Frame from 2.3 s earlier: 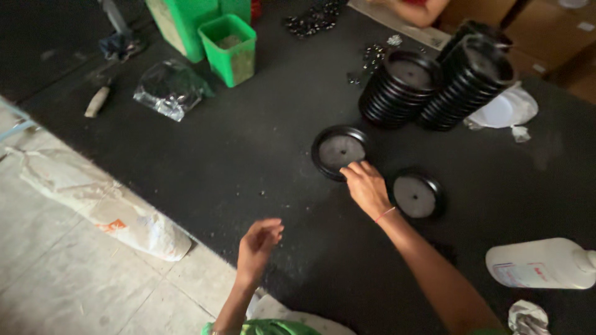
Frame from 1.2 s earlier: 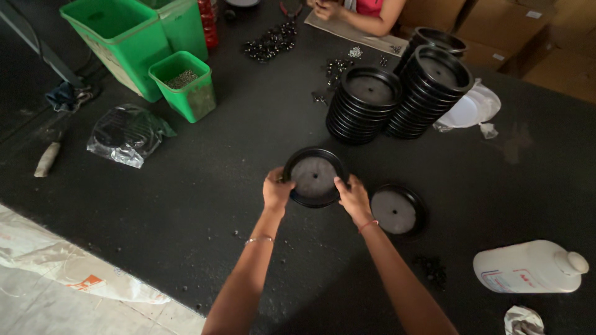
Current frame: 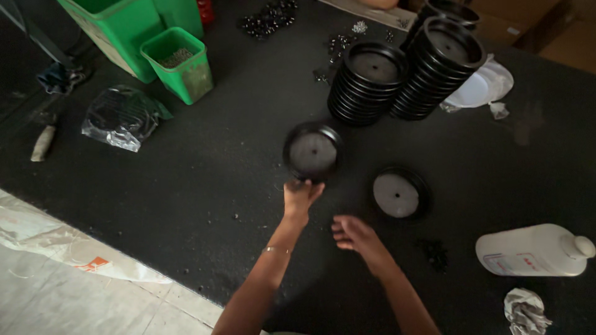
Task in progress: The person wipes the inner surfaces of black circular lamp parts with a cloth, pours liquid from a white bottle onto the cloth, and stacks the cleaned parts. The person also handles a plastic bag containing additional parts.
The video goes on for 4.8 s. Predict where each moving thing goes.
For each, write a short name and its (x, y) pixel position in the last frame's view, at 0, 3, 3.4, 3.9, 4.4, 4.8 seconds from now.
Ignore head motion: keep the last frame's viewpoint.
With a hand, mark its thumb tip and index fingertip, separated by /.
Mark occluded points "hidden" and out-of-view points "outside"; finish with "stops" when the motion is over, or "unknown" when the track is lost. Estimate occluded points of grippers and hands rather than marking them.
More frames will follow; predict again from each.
short stack of black round lamp parts: (313, 152) (306, 120) stops
black round lamp part: (399, 195) (353, 274) (336, 293) (320, 288) stops
left hand: (310, 181)/(312, 179) outside (286, 266)/(299, 265) (279, 268)/(291, 261) stops
right hand: (346, 220)/(336, 219) (372, 297)/(374, 286) (373, 289)/(364, 289) (421, 257)/(475, 240) (411, 243)/(408, 235) (410, 247)/(412, 245)

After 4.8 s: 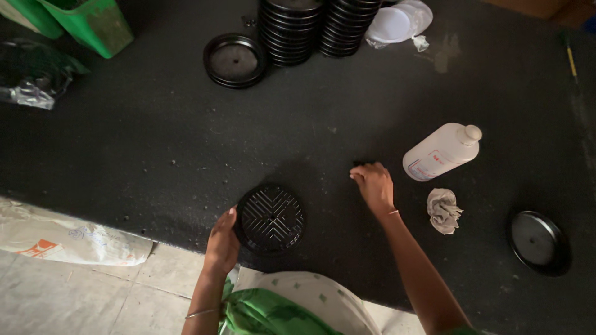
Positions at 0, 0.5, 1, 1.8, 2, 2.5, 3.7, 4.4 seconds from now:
black round lamp part: (270, 219) (276, 215) (275, 216) (277, 215) (277, 215) (281, 217) (242, 58) (237, 57)
left hand: (231, 211)/(242, 205) (242, 212)/(253, 201) (248, 211)/(257, 199) (249, 211)/(258, 198) (251, 213)/(259, 199) (255, 210)/(261, 196) (187, 201)/(172, 185) (186, 201)/(173, 185)
right hand: (352, 175)/(354, 173) (355, 171)/(356, 163) (283, 216)/(281, 208) (291, 207)/(290, 170) (288, 216)/(279, 168) (292, 214)/(281, 177) (261, 83)/(254, 75) (329, 79)/(314, 85)

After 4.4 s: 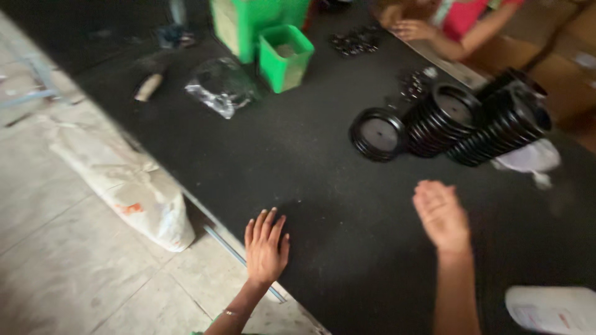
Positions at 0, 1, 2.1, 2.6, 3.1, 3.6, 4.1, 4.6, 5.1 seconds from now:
clear plastic bag: (222, 87) (222, 87) (318, 238) (341, 229) (372, 234) (362, 236) (374, 247) (334, 246) (322, 262)
black round ribbed lamp part: (223, 82) (223, 82) (315, 234) (341, 227) (373, 232) (363, 236) (372, 249) (336, 246) (321, 260)
left hand: (286, 236)/(282, 217) (142, 331)/(132, 316) (250, 222)/(260, 217) (320, 231)/(323, 206) (362, 229)/(364, 221) (331, 208)/(329, 207) (353, 222)/(358, 219) (373, 267)/(377, 265) (307, 215)/(300, 216)
right hand: (455, 184)/(434, 180) (239, 174)/(233, 173) (359, 261)/(367, 255) (348, 234)/(357, 215) (371, 234)/(374, 223) (387, 250)/(387, 246) (382, 258)/(380, 246) (361, 263)/(358, 255) (351, 267)/(350, 260)

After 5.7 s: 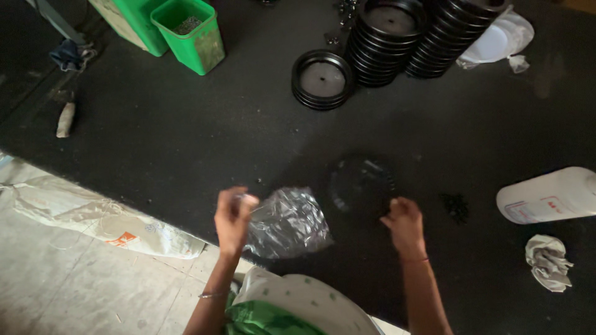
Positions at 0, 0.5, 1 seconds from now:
clear plastic bag: (287, 223) (304, 235) (243, 245)
black round ribbed lamp part: (361, 188) (370, 177) (370, 177)
left hand: (253, 199)/(245, 194) (286, 241)/(291, 227) (248, 247)/(244, 237)
right hand: (394, 202)/(394, 199) (432, 170)/(452, 160) (274, 276)/(255, 253)

